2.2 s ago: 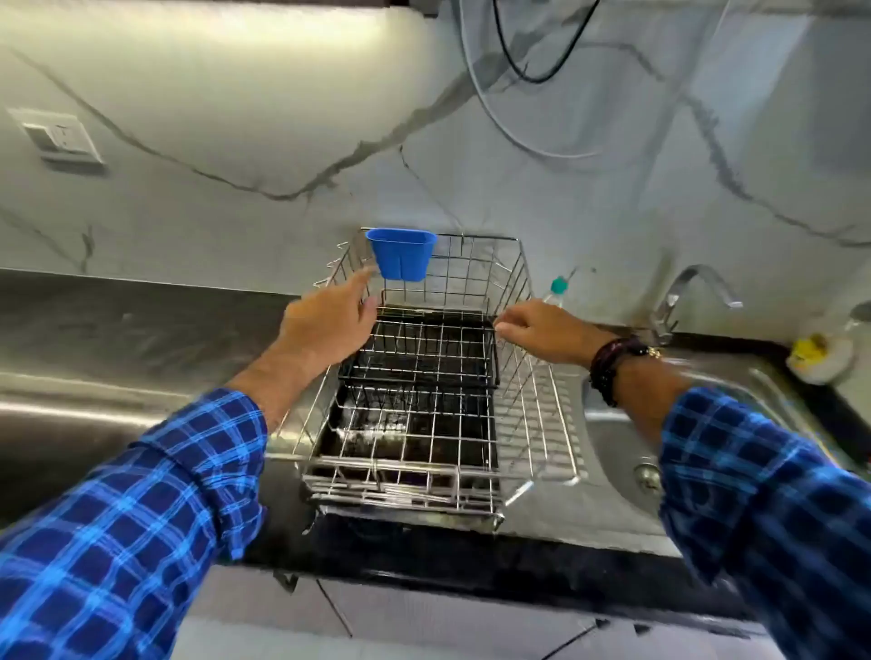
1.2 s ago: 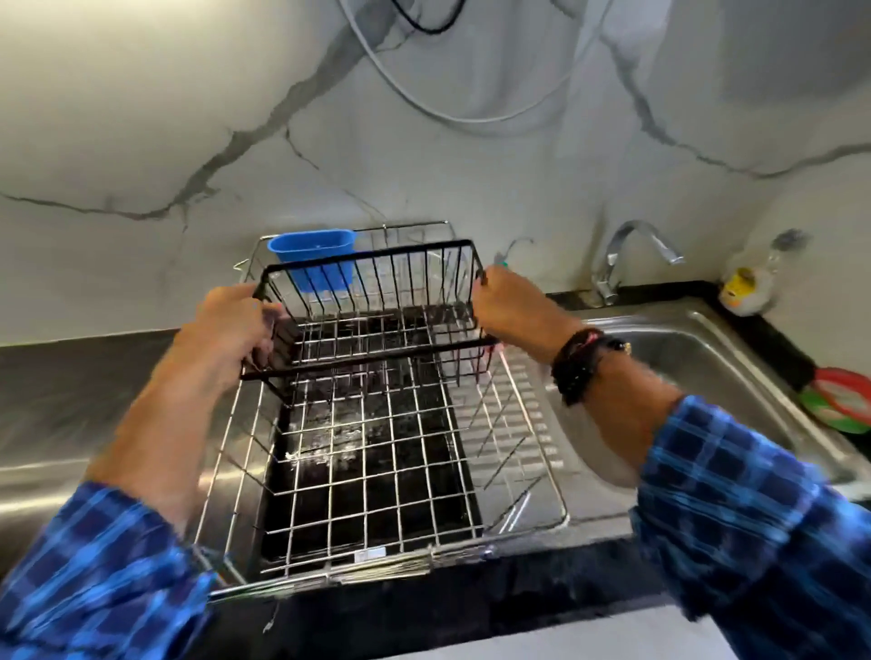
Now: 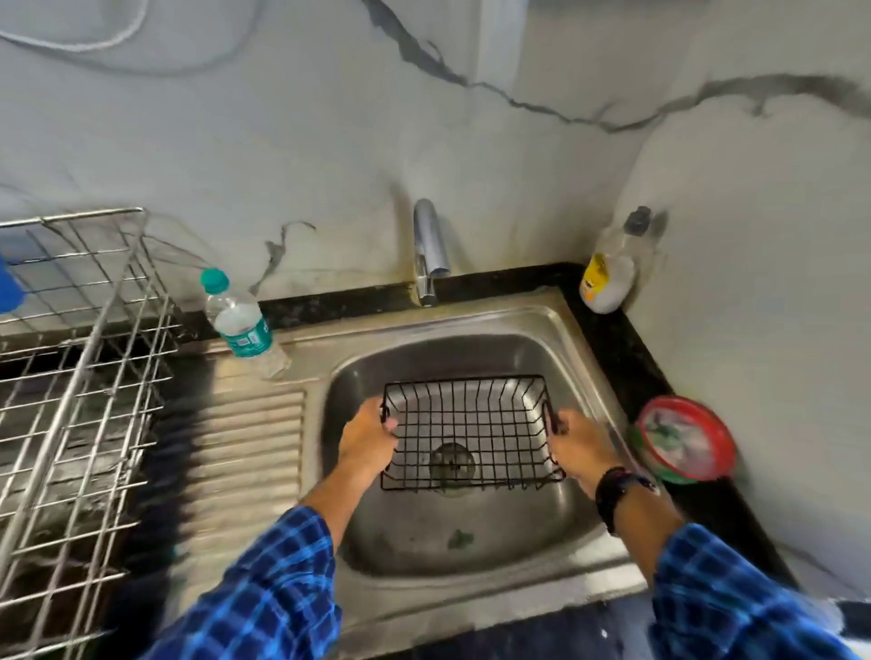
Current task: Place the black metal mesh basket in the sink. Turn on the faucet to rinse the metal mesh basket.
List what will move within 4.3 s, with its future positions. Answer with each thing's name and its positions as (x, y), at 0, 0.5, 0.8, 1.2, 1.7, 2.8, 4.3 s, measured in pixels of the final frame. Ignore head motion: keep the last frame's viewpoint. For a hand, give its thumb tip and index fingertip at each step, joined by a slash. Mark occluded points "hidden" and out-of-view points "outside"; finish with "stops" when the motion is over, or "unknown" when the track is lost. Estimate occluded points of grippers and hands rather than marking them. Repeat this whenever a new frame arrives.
black wire mesh basket: (470, 433) (452, 431) (458, 422) (456, 424) (456, 411) (452, 418) (504, 365)
left hand: (384, 433)/(384, 400) (381, 432)/(377, 415) (383, 400)/(367, 374) (392, 437)/(396, 409) (397, 337)/(387, 313) (391, 423)/(393, 440) (393, 337)/(437, 344)
right hand: (555, 441)/(544, 429) (522, 427)/(517, 417) (522, 431)/(523, 404) (517, 426)/(515, 407) (509, 450)/(500, 430) (514, 445)/(516, 426) (571, 348)/(568, 327)

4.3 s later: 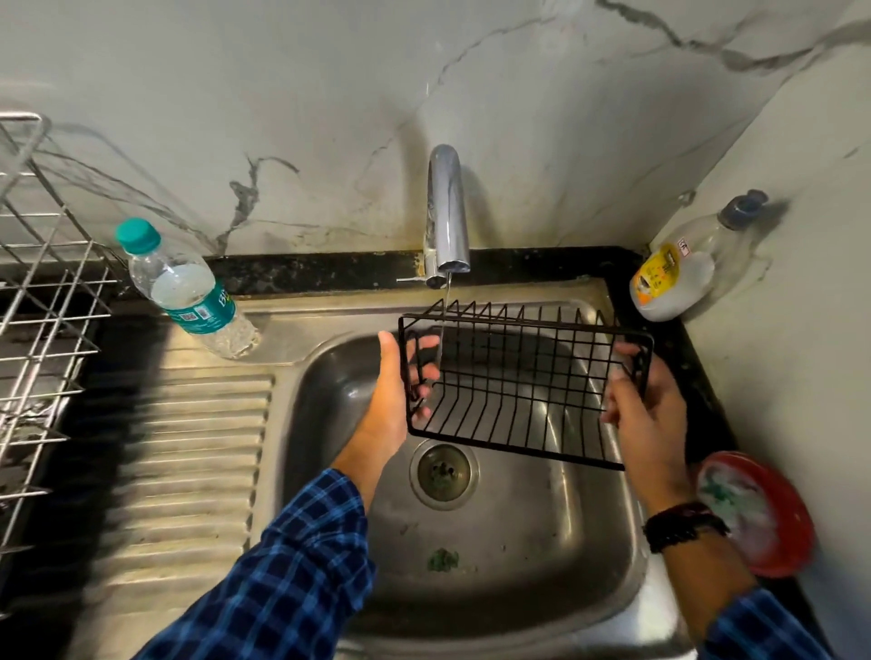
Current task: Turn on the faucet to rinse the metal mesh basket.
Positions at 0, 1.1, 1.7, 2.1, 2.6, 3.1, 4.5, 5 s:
black wire mesh basket: (524, 384) (410, 373) (453, 379) (450, 375) (475, 377) (472, 371) (485, 380) (426, 370)
left hand: (385, 330)/(441, 341) (289, 322)/(333, 337) (357, 363)/(391, 372) (357, 364)/(378, 408) (370, 359)/(401, 352) (366, 365)/(390, 351) (427, 337)/(430, 387) (410, 283)/(409, 276)
right hand: (615, 373)/(616, 345) (494, 319)/(475, 329) (359, 352)/(367, 297) (398, 333)/(427, 287) (373, 349)/(375, 297) (381, 398)/(381, 346) (475, 325)/(498, 302) (472, 315)/(463, 335)

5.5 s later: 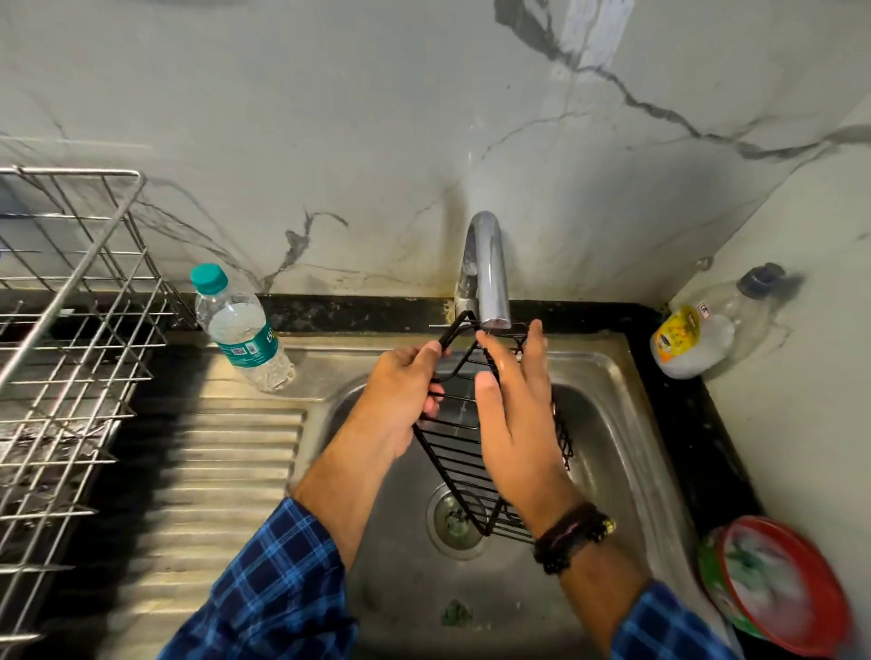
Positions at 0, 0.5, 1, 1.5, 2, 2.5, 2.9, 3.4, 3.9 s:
black wire mesh basket: (483, 433) (511, 416) (479, 423) (475, 427) (480, 410) (516, 392) (495, 410) (490, 416) (480, 423)
left hand: (431, 342)/(449, 354) (424, 399)/(427, 391) (396, 449)/(385, 440) (365, 442)/(393, 450) (357, 363)/(402, 367) (399, 358)/(423, 369) (396, 365)/(414, 384) (391, 378)/(421, 385) (360, 356)/(396, 347)
right hand: (474, 379)/(479, 326) (505, 400)/(515, 368) (555, 380)/(543, 373) (543, 390)/(544, 398) (581, 381)/(579, 385) (419, 406)/(440, 355) (513, 359)/(544, 331) (538, 381)/(545, 361) (577, 412)/(554, 401)

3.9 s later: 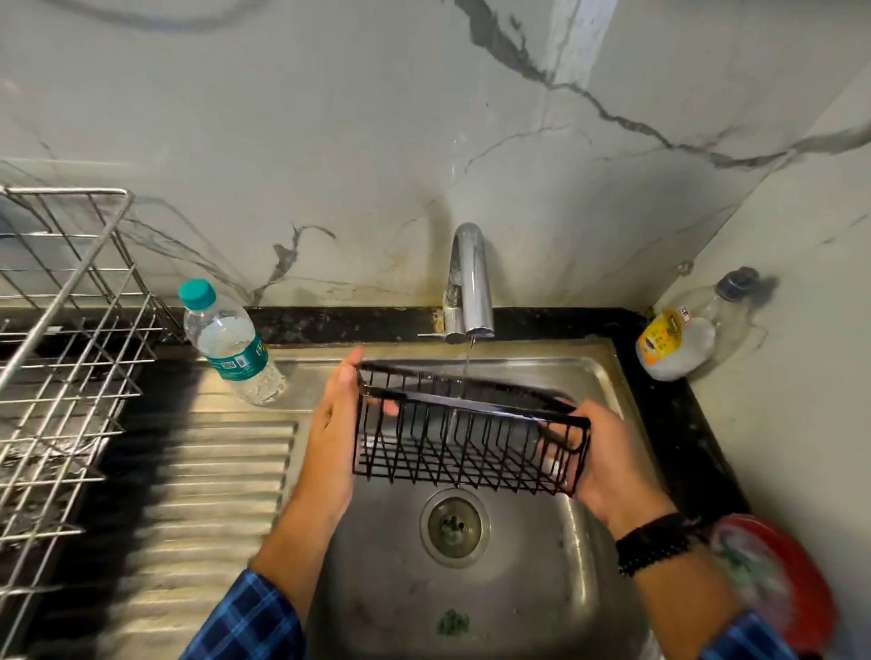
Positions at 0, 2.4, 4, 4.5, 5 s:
black wire mesh basket: (470, 430) (422, 448) (485, 471) (513, 446) (535, 413)
left hand: (349, 367)/(384, 357) (316, 408)/(299, 428) (411, 484)/(419, 453) (411, 396)/(432, 427) (420, 378)/(446, 392)
right hand: (565, 417)/(543, 407) (530, 337)/(470, 350) (444, 415)/(428, 405) (430, 483)/(427, 425) (430, 379)/(455, 325)

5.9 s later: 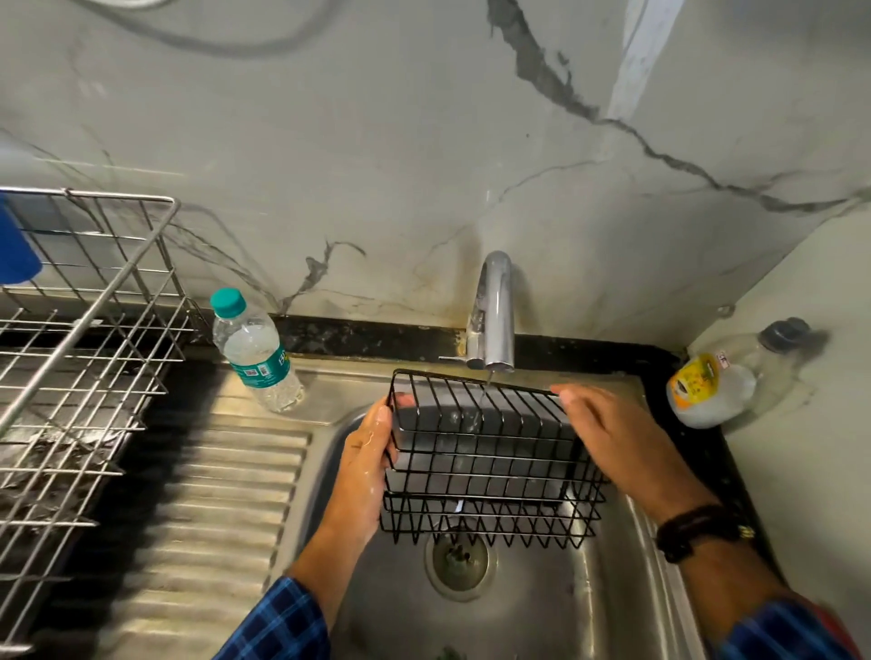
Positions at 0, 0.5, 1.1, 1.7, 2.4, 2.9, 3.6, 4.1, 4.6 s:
black wire mesh basket: (493, 459) (505, 500) (494, 485) (446, 445) (455, 444) (449, 482) (444, 497) (451, 498) (440, 486)
left hand: (385, 405)/(408, 395) (439, 423)/(458, 429) (368, 392)/(392, 402) (333, 393)/(378, 416) (377, 446)/(413, 482) (371, 423)/(419, 462) (440, 437)/(422, 431) (432, 401)/(444, 414) (385, 386)/(402, 403)
right hand: (567, 390)/(551, 390) (467, 406)/(457, 413) (593, 430)/(573, 439) (569, 397)/(540, 410) (504, 399)/(507, 342) (477, 436)/(484, 399) (474, 415)/(482, 374) (481, 440)/(480, 387) (485, 504)/(466, 471)

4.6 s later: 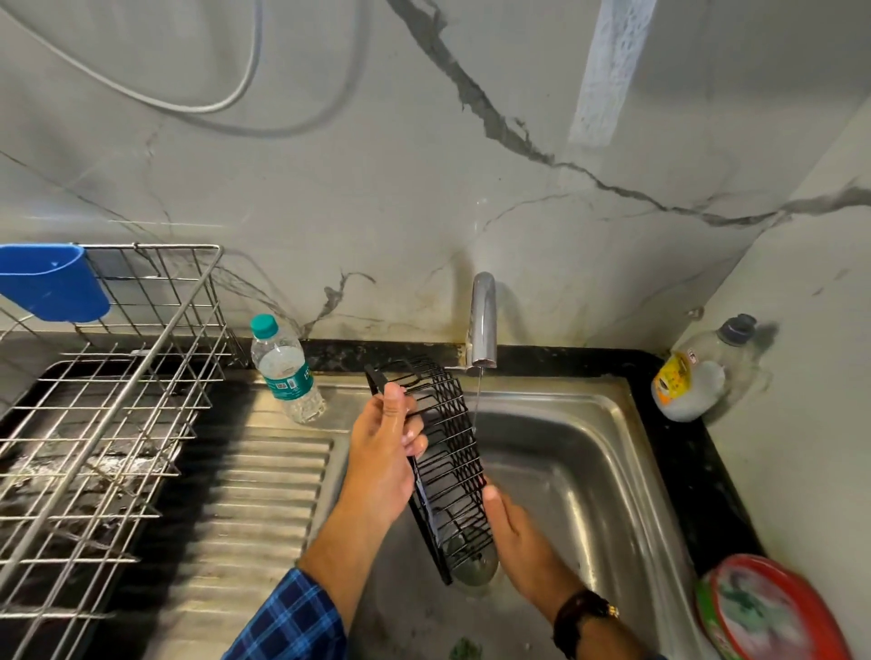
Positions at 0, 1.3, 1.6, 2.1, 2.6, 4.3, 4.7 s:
black wire mesh basket: (442, 469) (471, 448) (528, 423) (558, 429) (436, 456) (575, 428) (513, 458)
left hand: (393, 383)/(407, 399) (386, 483)/(339, 441) (447, 453)/(440, 440) (472, 463)/(480, 434) (353, 524)/(351, 489) (475, 411)/(475, 366) (417, 421)/(412, 395)
right hand: (482, 486)/(467, 462) (535, 474)/(539, 472) (591, 463)/(595, 462) (619, 478)/(622, 461) (507, 437)/(519, 415) (666, 496)/(659, 456) (615, 521)/(593, 488)

